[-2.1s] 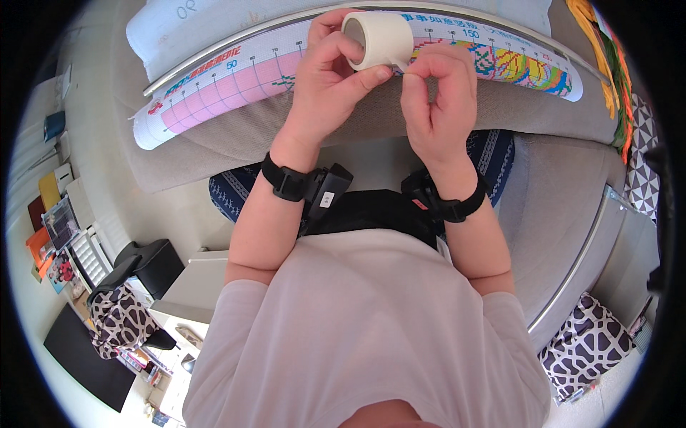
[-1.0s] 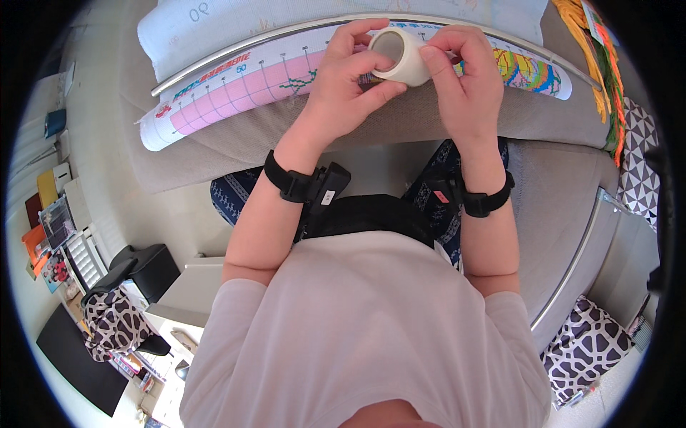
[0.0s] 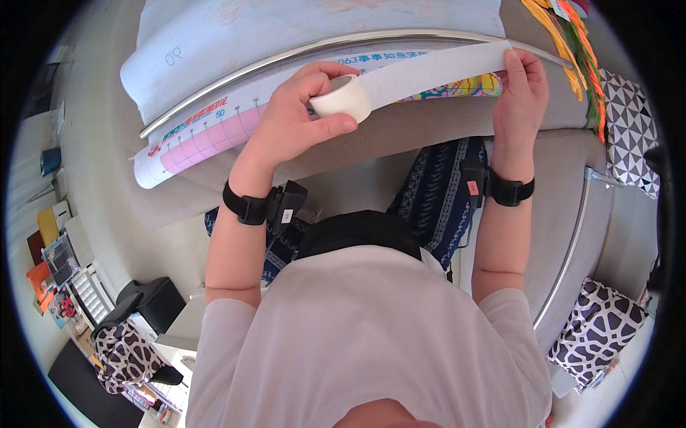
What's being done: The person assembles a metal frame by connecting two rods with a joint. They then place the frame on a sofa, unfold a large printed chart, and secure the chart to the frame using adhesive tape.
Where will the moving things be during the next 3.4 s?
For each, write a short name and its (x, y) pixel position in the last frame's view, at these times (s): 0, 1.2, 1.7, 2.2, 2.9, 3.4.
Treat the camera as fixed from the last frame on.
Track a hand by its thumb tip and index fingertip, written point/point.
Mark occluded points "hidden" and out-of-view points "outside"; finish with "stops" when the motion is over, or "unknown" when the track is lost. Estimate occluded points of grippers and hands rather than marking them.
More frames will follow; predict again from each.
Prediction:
white tape roll: (341, 100) (543, 156) (502, 160) (554, 193) (533, 187) (526, 164)
long metal rod: (359, 35) (359, 35) (351, 38) outside outside outside
large printed cross-stitch chart: (322, 32) (305, 7) (326, 11) (326, 11) (326, 11) (316, 34)
left hand: (355, 124)/(330, 111) (380, 150)/(384, 116) (327, 68)/(329, 47) outside outside (304, 196)/(307, 166)
right hand: (512, 53)/(507, 51) (648, 191)/(654, 189) unknown

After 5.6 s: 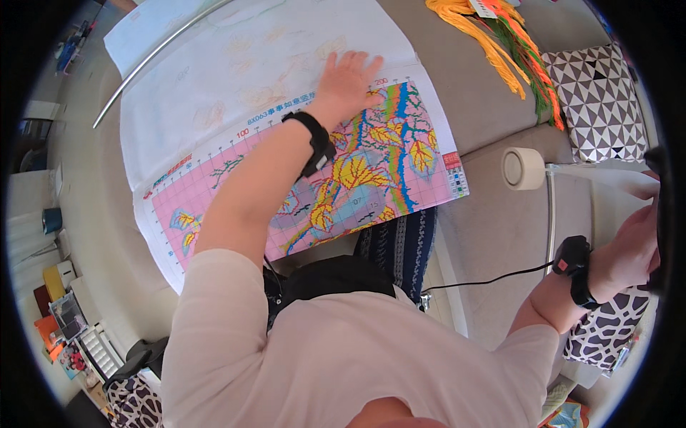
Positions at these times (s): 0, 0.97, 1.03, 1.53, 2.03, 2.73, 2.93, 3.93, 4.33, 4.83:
white tape roll: hidden (225, 177) (219, 180) (152, 204) (139, 209) (290, 96) (341, 121) (306, 88) (298, 80) (304, 94)
large printed cross-stitch chart: (289, 107) (288, 130) (289, 128) (286, 136) (291, 149) stops
left hand: (380, 104)/(374, 64) (194, 247)/(165, 239) (187, 261)/(165, 259) (181, 281)/(182, 277) (179, 248)/(159, 240) (279, 98)/(283, 98) (337, 118)/(334, 114) (314, 90)/(296, 67) (302, 84)/(276, 63) (320, 103)/(301, 76)

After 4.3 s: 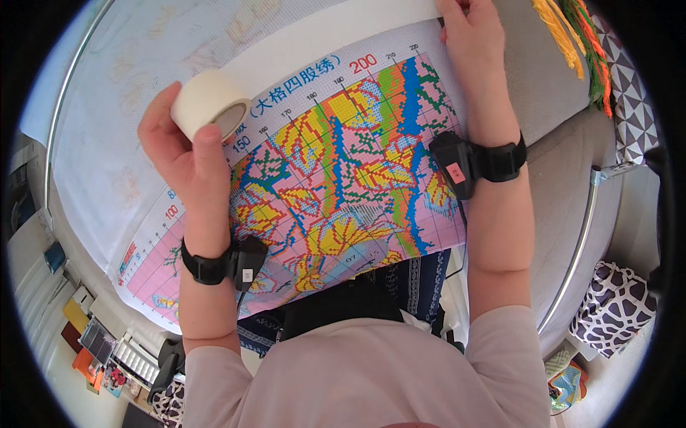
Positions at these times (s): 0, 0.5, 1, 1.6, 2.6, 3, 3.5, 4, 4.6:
white tape roll: (211, 107) (234, 120) (238, 125) (235, 122) (246, 111) (247, 109) (247, 109) (248, 106) (105, 260)
left hand: (218, 119)/(170, 87) (264, 126)/(216, 95) (267, 126)/(221, 95) (264, 123)/(220, 95) (276, 112)/(237, 87) (276, 107)/(236, 84) (276, 108)/(238, 86) (277, 121)/(240, 83) (115, 259)/(105, 248)
right hand: outside outside outside outside (357, 102)/(377, 36) (326, 122)/(347, 50) (377, 80)/(400, 23) (315, 123)/(327, 58) (343, 105)/(342, 46)

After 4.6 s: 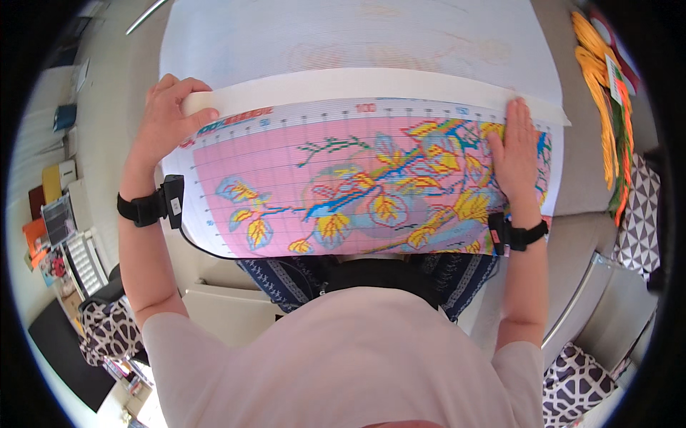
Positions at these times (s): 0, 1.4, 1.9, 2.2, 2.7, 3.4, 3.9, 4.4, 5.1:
white tape roll: (197, 106) hidden hidden hidden hidden (218, 119) (152, 134) (162, 131) (171, 128)
left hand: (215, 112)/(206, 96) (224, 119)/(200, 124) (225, 117)/(200, 123) (225, 116)/(201, 122) (222, 117)/(197, 123) (224, 117)/(215, 113) (163, 135)/(159, 123) (163, 115)/(154, 107) (167, 113)/(156, 102)
right hand: (491, 132)/(512, 101) (498, 132)/(515, 101) (275, 166)/(274, 115) (317, 152)/(319, 104) (524, 126)/(541, 107) (242, 165)/(239, 122) (246, 165)/(241, 119) (250, 165)/(241, 120) (196, 171)/(181, 140)

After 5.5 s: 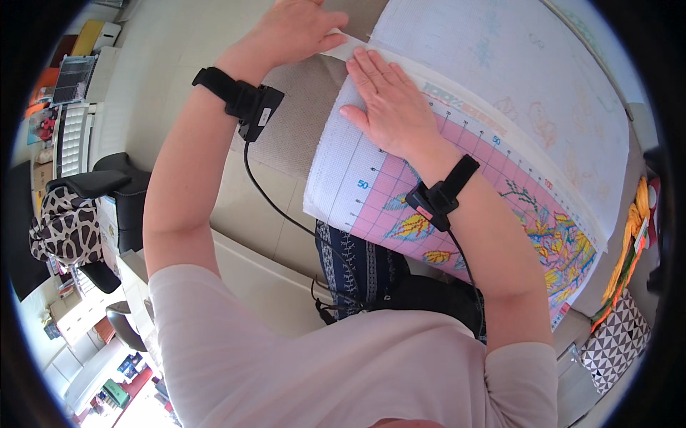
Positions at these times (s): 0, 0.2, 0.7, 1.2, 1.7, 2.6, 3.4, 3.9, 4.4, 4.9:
white tape roll: (332, 35) (332, 38) (331, 44) (329, 50) (310, 27) stops
left hand: (347, 14)/(343, 3) (340, 13)/(336, 4) (332, 34)/(330, 29) (341, 25)/(341, 28) (319, 12)/(317, 8) (338, 84)/(335, 43) (373, 73)/(370, 36) (339, 38)/(332, 33) (324, 52)/(323, 24) (316, 63)/outside
right hand: (344, 106)/(354, 60) (346, 105)/(354, 61) (347, 38)/(348, 32) (354, 35)/(359, 34) (356, 34)/(356, 32) (362, 19)/outside (557, 190)/(566, 171) (549, 162)/(552, 146) (539, 119)/(543, 101) (360, 100)/(371, 79)

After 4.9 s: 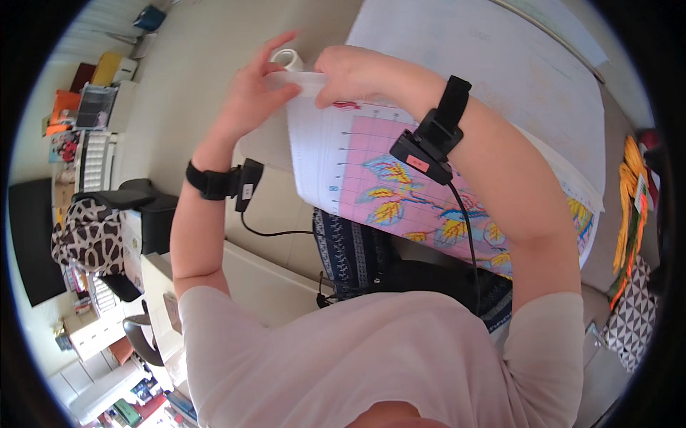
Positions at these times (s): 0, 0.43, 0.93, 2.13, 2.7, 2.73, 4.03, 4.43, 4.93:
large printed cross-stitch chart: (461, 134) (455, 141) (462, 152) (504, 153) (499, 145) (499, 145) (463, 127) (464, 145) (459, 137)
left hand: (293, 88)/(292, 35) (282, 92)/(284, 43) (268, 85)/(273, 41) (265, 87)/(281, 49) (263, 81)/(273, 57) (265, 80)/(274, 56) (301, 66)/(303, 66) (297, 64)/(296, 68) (303, 67)/(300, 73)
right hand: (325, 108)/(334, 94) (470, 139)/(475, 127) (552, 189)/(554, 174) (623, 249)/(624, 236) (625, 246)/(624, 237) (625, 247)/(624, 237) (614, 232)/(608, 222) (612, 222)/(610, 217) (605, 214)/(603, 211)

